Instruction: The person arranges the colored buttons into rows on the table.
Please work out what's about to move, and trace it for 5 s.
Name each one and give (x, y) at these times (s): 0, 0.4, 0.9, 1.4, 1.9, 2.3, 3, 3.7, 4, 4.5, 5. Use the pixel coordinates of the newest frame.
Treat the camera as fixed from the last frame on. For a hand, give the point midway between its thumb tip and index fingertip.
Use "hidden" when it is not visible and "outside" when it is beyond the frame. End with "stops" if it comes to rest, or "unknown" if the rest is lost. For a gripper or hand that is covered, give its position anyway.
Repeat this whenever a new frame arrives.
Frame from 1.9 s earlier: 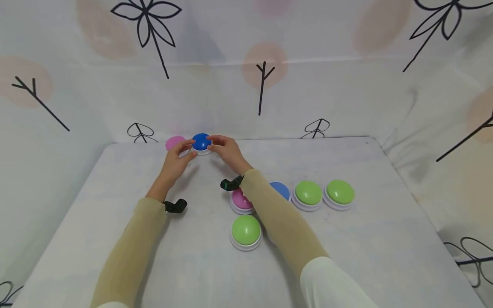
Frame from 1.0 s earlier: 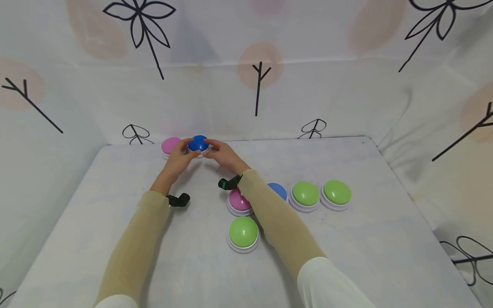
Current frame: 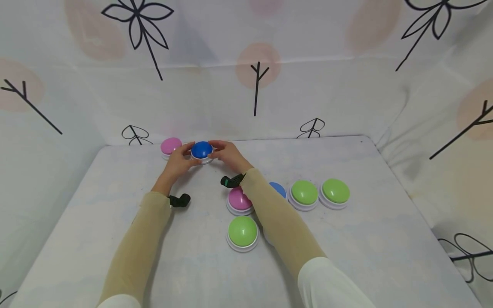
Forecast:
dark blue button: (202, 151) (202, 152) (203, 149) (203, 147) (203, 144) (206, 141) (213, 143) (225, 146) (231, 149) (245, 156) (256, 164)
left hand: (204, 151) (204, 152) (205, 148) (204, 145) (203, 143) (206, 141) (212, 142) (224, 144) (230, 148) (245, 155) (256, 163)
right hand: (215, 148) (216, 149) (216, 148) (215, 143) (214, 142) (217, 139) (225, 140) (238, 142) (244, 145) (257, 155) (268, 163)

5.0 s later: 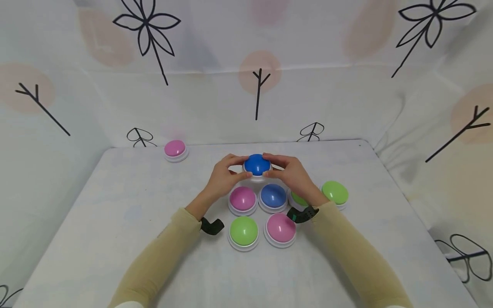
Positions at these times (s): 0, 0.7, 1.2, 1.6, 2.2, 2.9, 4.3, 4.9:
dark blue button: (257, 166) (272, 176) (281, 183) (287, 188) (302, 198) (313, 209) (314, 224) (314, 227)
left hand: (257, 165) (272, 175) (281, 181) (288, 186) (298, 195) (304, 208) (306, 222) (307, 226)
right hand: (269, 165) (285, 174) (295, 182) (301, 186) (315, 196) (327, 207) (328, 223) (328, 226)

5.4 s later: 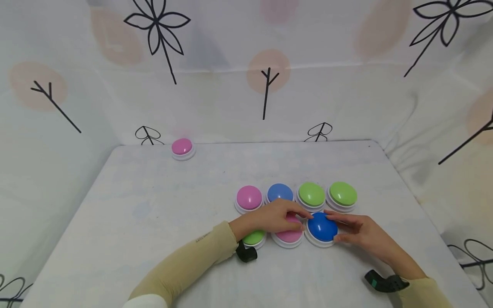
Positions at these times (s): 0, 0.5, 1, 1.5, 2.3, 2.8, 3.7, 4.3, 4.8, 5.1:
left hand: (315, 225) (316, 223) (308, 213) (279, 192) (224, 165) (190, 153) (178, 148) stops
right hand: (336, 228) (337, 221) (333, 212) (313, 199) (276, 172) (246, 159) (202, 153) (195, 152) stops

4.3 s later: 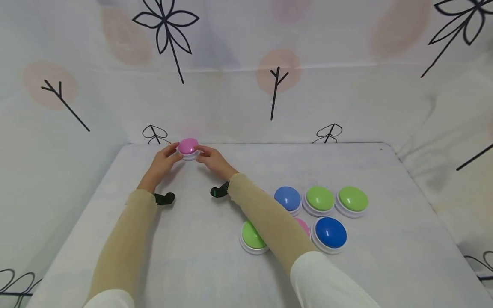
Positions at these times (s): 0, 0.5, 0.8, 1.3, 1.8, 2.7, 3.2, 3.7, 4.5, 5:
pink button: (189, 148) (188, 150) (189, 150) (192, 143) (199, 140) (221, 140) (233, 143) (244, 147) (268, 153) (288, 164)
left hand: (186, 148) (187, 149) (188, 148) (191, 140) (198, 138) (221, 138) (231, 141) (244, 144) (267, 151) (288, 162)
right hand: (202, 152) (201, 152) (203, 151) (206, 143) (213, 139) (236, 139) (248, 140) (259, 144) (285, 151) (305, 162)

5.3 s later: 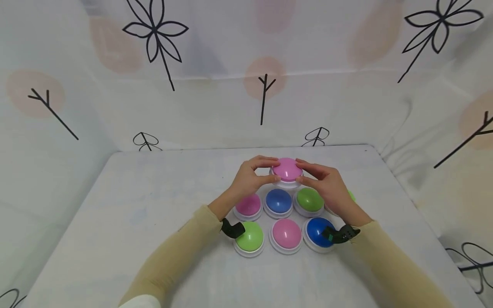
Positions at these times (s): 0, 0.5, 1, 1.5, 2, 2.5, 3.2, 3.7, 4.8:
pink button: (287, 172) (306, 184) (321, 196) (339, 206) (354, 221) (357, 226) (356, 230) stops
left hand: (287, 170) (307, 181) (320, 193) (337, 203) (344, 218) (349, 227) (348, 232) (349, 233) (338, 220)
right hand: (303, 170) (322, 183) (337, 195) (354, 204) (371, 218) (374, 225) (372, 228) (373, 229) (371, 207)

